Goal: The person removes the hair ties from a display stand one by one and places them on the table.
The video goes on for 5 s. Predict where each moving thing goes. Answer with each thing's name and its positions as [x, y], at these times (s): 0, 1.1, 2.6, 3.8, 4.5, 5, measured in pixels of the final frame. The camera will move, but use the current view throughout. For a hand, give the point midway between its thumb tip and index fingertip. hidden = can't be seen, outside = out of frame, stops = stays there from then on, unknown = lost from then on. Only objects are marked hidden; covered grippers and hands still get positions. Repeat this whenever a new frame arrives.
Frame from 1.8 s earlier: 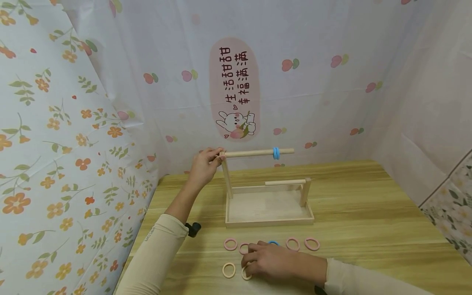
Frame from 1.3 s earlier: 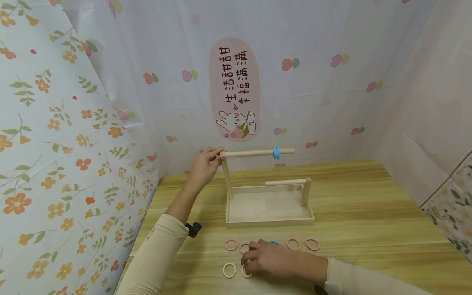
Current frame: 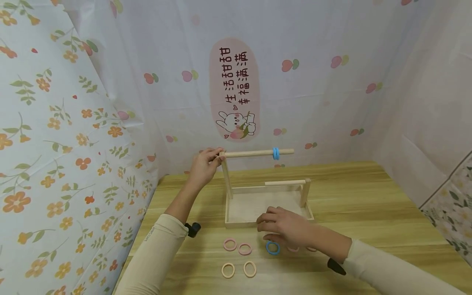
right hand: [262, 238] [279, 191] [282, 162] [280, 154] [280, 153] [285, 153]

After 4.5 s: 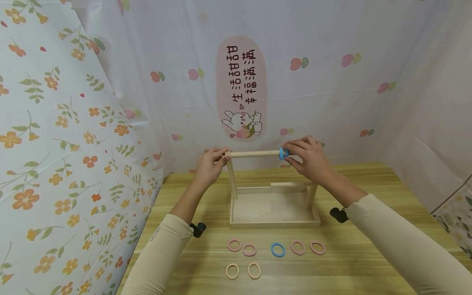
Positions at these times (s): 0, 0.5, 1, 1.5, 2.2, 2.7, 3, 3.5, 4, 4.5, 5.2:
blue hair tie: [285, 153] [291, 153] [298, 153] [301, 153] [302, 158] [299, 165] [297, 170] [292, 177] [288, 187] [285, 198] [287, 209]
right hand: [287, 153] [292, 154] [298, 153] [301, 153] [306, 161] [304, 167] [301, 172] [297, 180] [291, 189] [287, 200] [286, 207]

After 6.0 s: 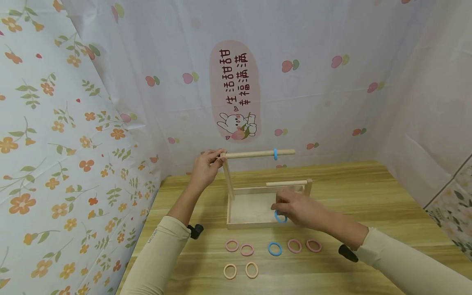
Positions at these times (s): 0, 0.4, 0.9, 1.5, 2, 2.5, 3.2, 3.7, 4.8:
blue hair tie: [281, 216] [281, 230] [278, 240] [275, 257] [273, 267] stops
right hand: [279, 212] [279, 228] [279, 236] [272, 255] [271, 265] [270, 268] [270, 263] [269, 244] [272, 199]

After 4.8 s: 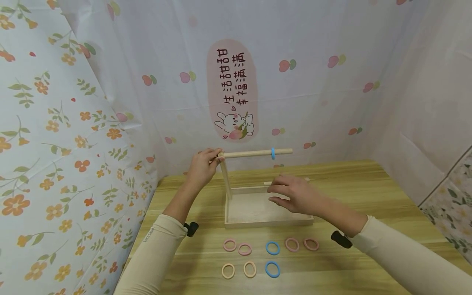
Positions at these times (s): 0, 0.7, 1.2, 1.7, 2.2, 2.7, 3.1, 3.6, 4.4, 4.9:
blue hair tie: [273, 153] [273, 153] [273, 153] [273, 153] [273, 154] [274, 154] [276, 153] [280, 152] [286, 151] [289, 151]
right hand: [270, 198] [279, 171] [280, 163] [277, 160] [275, 155] [273, 155] [277, 154] [280, 153] [287, 152] [291, 151]

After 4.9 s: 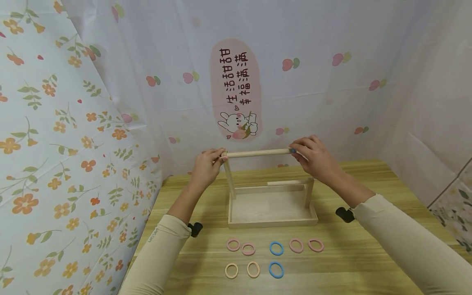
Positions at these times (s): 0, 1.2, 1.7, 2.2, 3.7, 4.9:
blue hair tie: [293, 151] [298, 149] [301, 152] [304, 154] [297, 168] [297, 180]
right hand: [294, 151] [300, 150] [301, 153] [302, 155] [297, 166] [299, 177]

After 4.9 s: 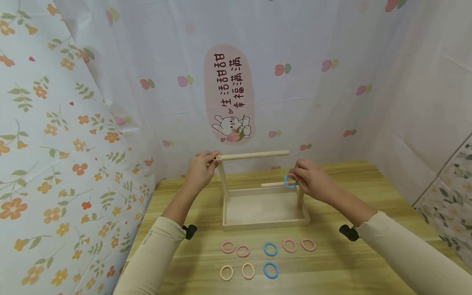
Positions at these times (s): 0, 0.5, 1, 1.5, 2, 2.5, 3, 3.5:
blue hair tie: [291, 181] [288, 187] [286, 197] [284, 205] [284, 215] [286, 236] [290, 260] [293, 266]
right hand: [292, 178] [291, 184] [288, 193] [284, 201] [284, 213] [285, 233] [289, 255] [291, 264]

